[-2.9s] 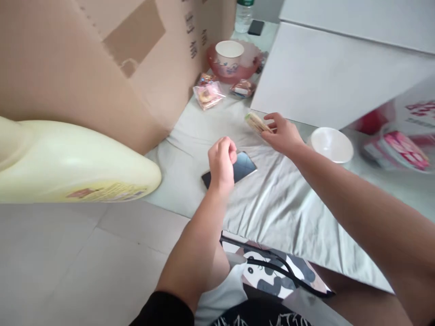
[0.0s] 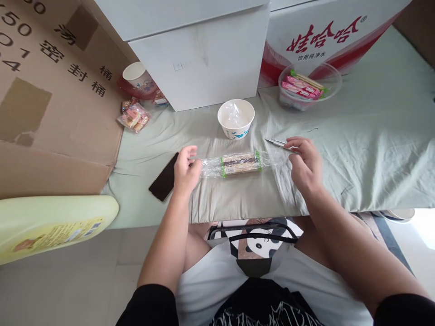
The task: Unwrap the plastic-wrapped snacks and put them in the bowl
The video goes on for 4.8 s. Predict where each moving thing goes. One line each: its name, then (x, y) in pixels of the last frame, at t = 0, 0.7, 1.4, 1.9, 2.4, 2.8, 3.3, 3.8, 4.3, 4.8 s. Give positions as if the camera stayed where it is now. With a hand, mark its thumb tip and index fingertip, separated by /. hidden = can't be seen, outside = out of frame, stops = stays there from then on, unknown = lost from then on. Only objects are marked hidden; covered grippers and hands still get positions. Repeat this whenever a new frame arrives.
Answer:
green-edged snack packets: (241, 164) (243, 170) (240, 166) (250, 153) (322, 58) (308, 59) (302, 70) (317, 76) stops
clear plastic wrap: (228, 167) (240, 190) (232, 186) (239, 187) (249, 178) (237, 145) (233, 132) (222, 163) (227, 164) (245, 178)
left hand: (202, 161)/(198, 150) (230, 198)/(230, 195) (211, 153)/(208, 157) (210, 154)/(207, 155) (213, 153)/(206, 156) (213, 153)/(207, 157) (212, 153)/(206, 157) (222, 176)/(214, 182) (175, 160)/(165, 151) (214, 197)/(214, 198)
right hand: (288, 156)/(280, 150) (263, 181)/(258, 180) (244, 177)/(240, 154) (257, 164)/(251, 156) (319, 67)/(335, 49) (308, 65)/(323, 66) (296, 76)/(314, 77) (242, 133)/(241, 106) (281, 178)/(283, 185) (279, 196)/(285, 198)

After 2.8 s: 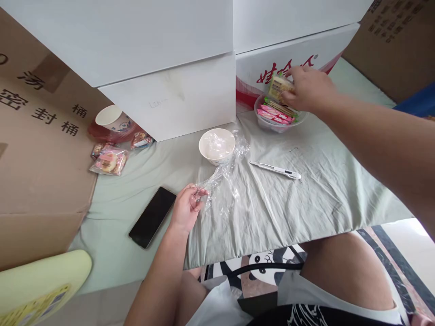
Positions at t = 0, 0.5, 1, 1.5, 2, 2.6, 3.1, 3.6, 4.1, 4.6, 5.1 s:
green-edged snack packets: (279, 89) (275, 98) (290, 103) stops
clear plastic wrap: (224, 177) (218, 164) (210, 199) (214, 205) (236, 212) (237, 211) (246, 233) (235, 220) (241, 236) (235, 209) (236, 217)
left hand: (199, 189)/(194, 193) (198, 189)/(193, 193) (210, 219)/(203, 223) (156, 209)/(145, 196) (206, 236)/(206, 238) (196, 206)/(188, 201) (212, 218)/(210, 203) (203, 208)/(218, 199) (223, 216)/(224, 218) (226, 210)/(219, 189) (215, 212)/(215, 211)
right hand: (280, 94)/(293, 94) (271, 104)/(287, 103) (227, 164)/(223, 136) (273, 213)/(276, 221) (274, 230)/(281, 230) (276, 197)/(279, 187) (271, 222)/(267, 191) (238, 218)/(242, 213) (246, 215)/(252, 217) (240, 204)/(244, 176) (250, 206)/(249, 205)

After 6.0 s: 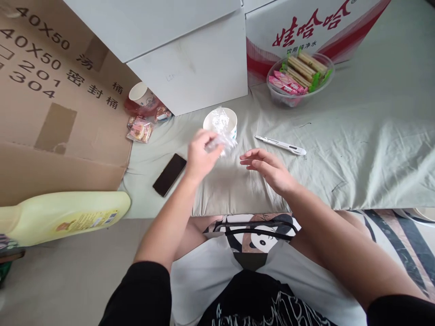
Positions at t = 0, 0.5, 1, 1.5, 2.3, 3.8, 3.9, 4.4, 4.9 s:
pink snack packets: (140, 130) (140, 130) (140, 130) (140, 130) hidden (229, 171) (232, 162) (235, 160) (233, 155)
clear plastic wrap: hidden hidden hidden hidden hidden (226, 173) (227, 162) (233, 158) (233, 155)
white utility knife: (281, 145) (281, 145) (281, 145) (281, 145) (281, 145) (251, 153) (256, 149) (253, 155) (251, 150)
right hand: (249, 163)/(245, 159) (250, 157)/(248, 158) (251, 154)/(250, 157) (184, 164)/(186, 164) unknown

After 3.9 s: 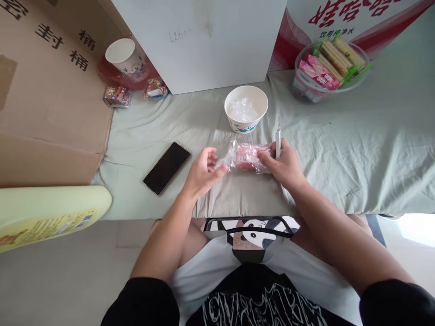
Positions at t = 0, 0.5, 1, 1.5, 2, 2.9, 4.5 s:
pink snack packets: (249, 158) (254, 156) (250, 150) (247, 148) (234, 147) (249, 160) (335, 134)
clear plastic wrap: (243, 158) (252, 153) (249, 150) (247, 148) (234, 147) (247, 160) (241, 182)
white utility knife: (279, 145) (277, 152) (274, 147) (281, 140) (276, 167) (324, 147) (324, 147)
left hand: (230, 163)/(222, 151) (241, 158)/(245, 153) (242, 162)/(254, 153) (241, 158)/(249, 155) (229, 153)/(227, 140) (229, 159)/(228, 156) (212, 147)/(208, 150)
right hand: (257, 153)/(271, 154) (257, 162)/(270, 158) (267, 156)/(268, 157) (279, 152)/(274, 144) (279, 169)/(272, 163) (288, 158)/(291, 141) (326, 131)/(350, 99)

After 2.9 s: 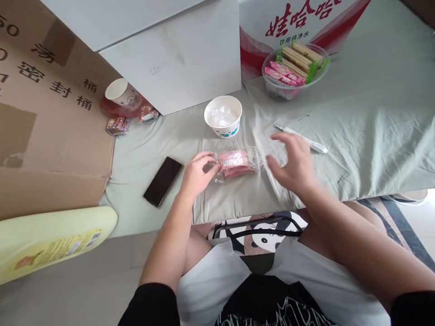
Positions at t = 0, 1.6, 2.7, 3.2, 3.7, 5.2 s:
pink snack packets: (235, 163) (295, 128) (292, 58) stops
clear plastic wrap: (232, 164) (229, 185) (215, 184) (229, 170) (238, 171) (243, 172)
left hand: (216, 165)/(215, 163) (196, 157)/(194, 160) (206, 159)/(201, 164) (218, 194)/(214, 171) (210, 182)/(216, 184) (204, 165)/(203, 170)
right hand: (267, 156)/(266, 139) (288, 126)/(302, 95) (239, 170)/(219, 164) (263, 167)/(268, 171) (266, 183)/(267, 168) (286, 168)/(288, 153)

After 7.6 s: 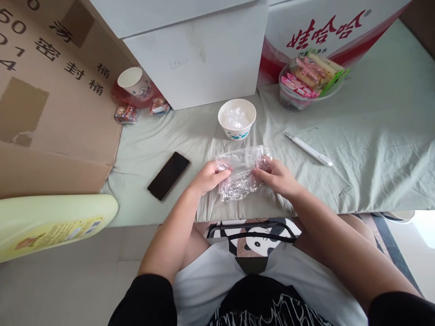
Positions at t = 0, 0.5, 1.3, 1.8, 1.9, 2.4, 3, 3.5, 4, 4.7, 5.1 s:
clear plastic wrap: (241, 173) (239, 169) (234, 107) hidden hidden hidden hidden hidden hidden hidden hidden
white paper bowl with blue pattern: (237, 119) (237, 119) (237, 119) (237, 119) (237, 119) (237, 119) (237, 119) (237, 119) (244, 110) (417, 52) (430, 32)
clear plastic bowl: (311, 83) (311, 83) (311, 83) (311, 83) (311, 83) (311, 83) (311, 83) (311, 83) (302, 84) (434, 114) (423, 77)
left hand: (235, 173)/(233, 170) (223, 165)/(218, 167) (225, 116)/(230, 113) (245, 128)/(249, 128) (246, 126)/(251, 126) (218, 164)/(218, 169) (161, 153)/(162, 160) (164, 155)/(166, 160) (240, 134)/(233, 113) (366, 84)/(376, 52) (325, 98)/(325, 93)
right hand: (247, 173)/(254, 173) (252, 168)/(257, 165) (277, 148)/(269, 152) (271, 146)/(266, 154) (271, 147)/(266, 154) (262, 164)/(263, 161) (160, 122)/(148, 117) (188, 135)/(181, 131) (311, 103)/(310, 97) outside/(433, 141) (414, 98)/(412, 101)

